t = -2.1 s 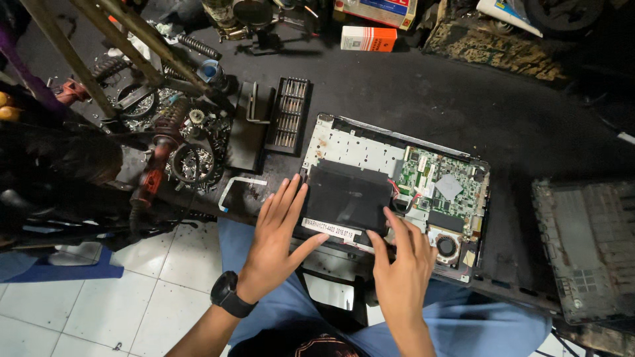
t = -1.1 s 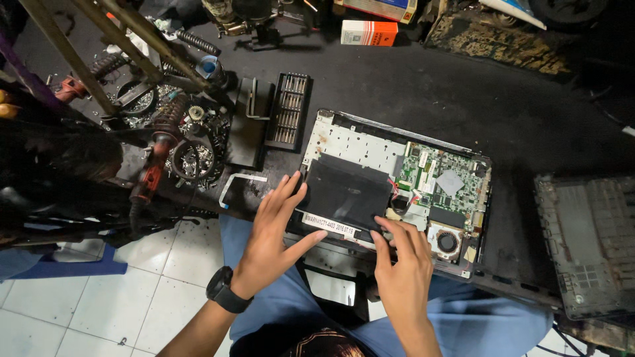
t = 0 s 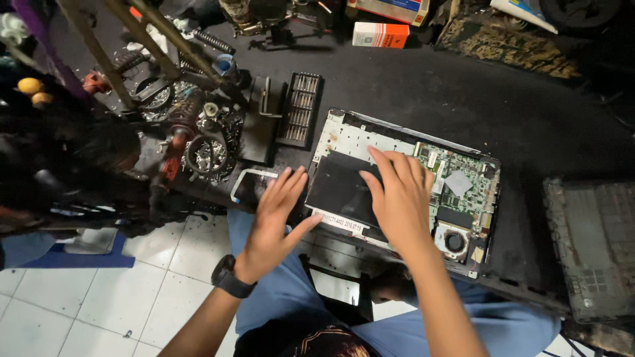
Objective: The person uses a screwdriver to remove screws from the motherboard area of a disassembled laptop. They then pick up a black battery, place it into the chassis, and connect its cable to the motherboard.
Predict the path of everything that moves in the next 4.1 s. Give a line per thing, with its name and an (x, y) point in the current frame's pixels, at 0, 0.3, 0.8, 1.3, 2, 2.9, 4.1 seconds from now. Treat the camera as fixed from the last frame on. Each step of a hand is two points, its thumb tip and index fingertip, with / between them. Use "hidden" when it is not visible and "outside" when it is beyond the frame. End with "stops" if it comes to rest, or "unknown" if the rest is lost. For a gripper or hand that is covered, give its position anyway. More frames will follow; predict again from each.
black laptop battery: (349, 192) (349, 195) (349, 197) (362, 198) (357, 195) stops
left hand: (321, 220)/(309, 176) (321, 217)/(307, 177) (321, 217)/(307, 176) (358, 231)/(359, 188) (383, 212)/(383, 174) (375, 213)/(375, 164) (381, 208)/(377, 165)
right hand: (363, 173)/(369, 153) (355, 175)/(357, 161) (355, 175)/(355, 162) (453, 164)/(447, 156) (420, 198)/(425, 194) (422, 204)/(428, 191) (417, 201)/(426, 196)

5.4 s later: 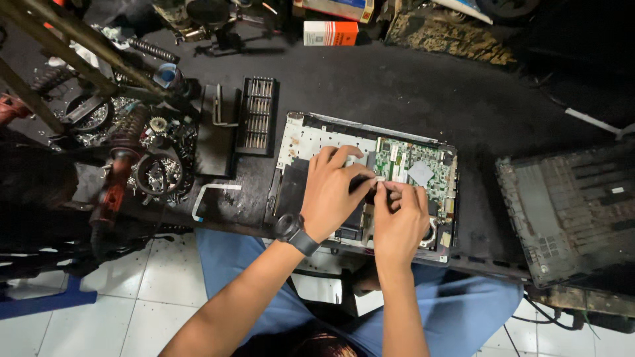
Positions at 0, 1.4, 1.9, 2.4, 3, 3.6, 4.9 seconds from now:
left hand: (371, 180)/(367, 178) (366, 177)/(367, 176) (366, 177)/(367, 176) (366, 175)/(366, 175) (369, 182)/(369, 177) (371, 181)/(371, 179) (377, 175)/(379, 169)

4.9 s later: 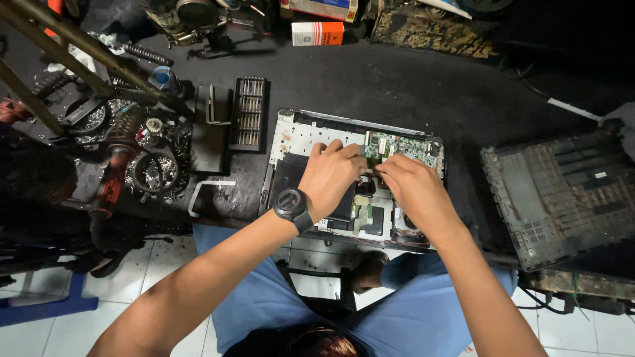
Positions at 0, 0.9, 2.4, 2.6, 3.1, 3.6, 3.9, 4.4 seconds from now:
left hand: (367, 167)/(368, 161) (358, 168)/(361, 160) (366, 164)/(353, 177) (367, 167)/(358, 178) (362, 173)/(364, 170) (359, 173)/(361, 171) stops

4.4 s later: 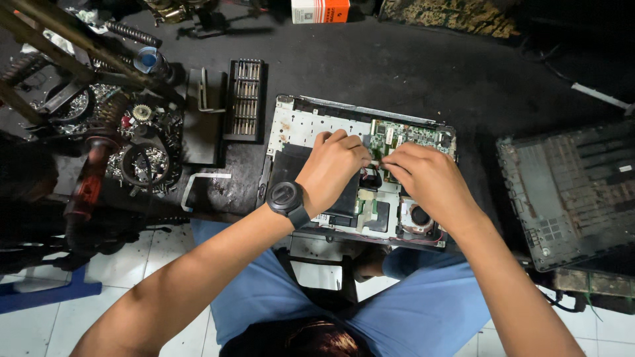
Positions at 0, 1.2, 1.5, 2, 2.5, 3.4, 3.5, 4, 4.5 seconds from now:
left hand: (365, 160)/(363, 163) (366, 158)/(361, 169) (370, 156)/(363, 170) (331, 168)/(333, 162) (324, 228)/(321, 174) (276, 229)/(263, 183) (275, 229)/(264, 184) (277, 229)/(272, 189) (327, 228)/(331, 179)
right hand: (389, 166)/(385, 165) (389, 166)/(385, 166) (389, 165)/(385, 166) (430, 208)/(427, 204) (396, 276)/(393, 268) (317, 239)/(309, 201) (317, 236)/(308, 201) (312, 266)/(305, 236) (464, 265)/(461, 254)

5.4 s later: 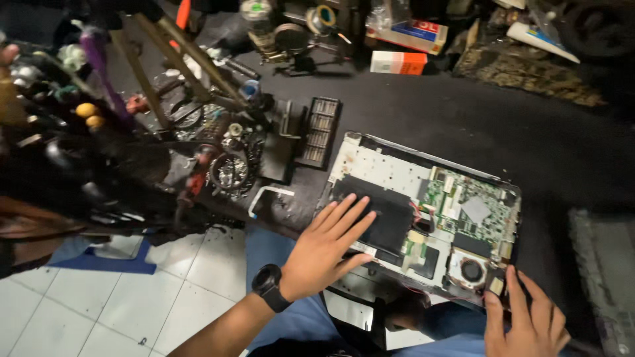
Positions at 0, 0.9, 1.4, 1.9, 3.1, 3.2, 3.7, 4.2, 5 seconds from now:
small wireless card with thin antenna wire: hidden (435, 155) (387, 145) (487, 157) (473, 272) (473, 270) (472, 279) (474, 286) (472, 285)
left hand: (372, 257)/(375, 213) (375, 267)/(375, 215) (373, 266)/(374, 215) (373, 263)/(377, 215) (427, 293)/(439, 280) (428, 289)/(435, 277) (462, 281)/(475, 276) (468, 279)/(476, 286) (479, 279)/(473, 280)
right hand: (492, 293)/(509, 271) (440, 156)/(426, 149) (384, 146)/(384, 144) (480, 163)/(475, 161) (481, 270)/(492, 255) (482, 270)/(479, 266) (472, 292)/(457, 293) (468, 299)/(459, 301) (465, 295)/(469, 283)

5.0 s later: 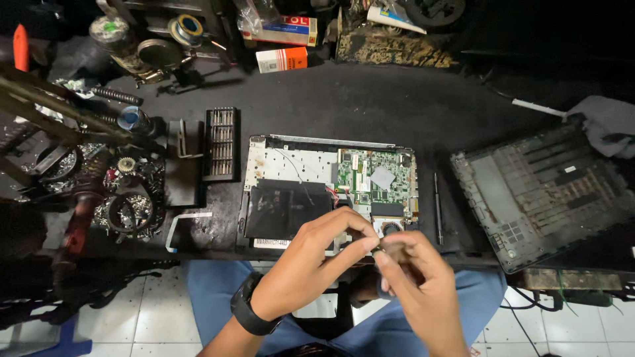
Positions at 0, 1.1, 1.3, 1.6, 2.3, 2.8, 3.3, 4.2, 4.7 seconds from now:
small wireless card with thin antenna wire: (379, 248) (376, 199) (375, 199) (375, 199) (374, 204) stops
left hand: (374, 242)/(374, 244) (358, 203)/(362, 169) (357, 204)/(361, 168) (357, 204)/(361, 168) (369, 201)/(362, 166) (367, 201)/(360, 164) (366, 202)/(360, 164) (367, 202)/(360, 165) (367, 207)/(360, 165)
right hand: (381, 258)/(382, 246) (380, 199)/(380, 202) (377, 200)/(377, 203) stops

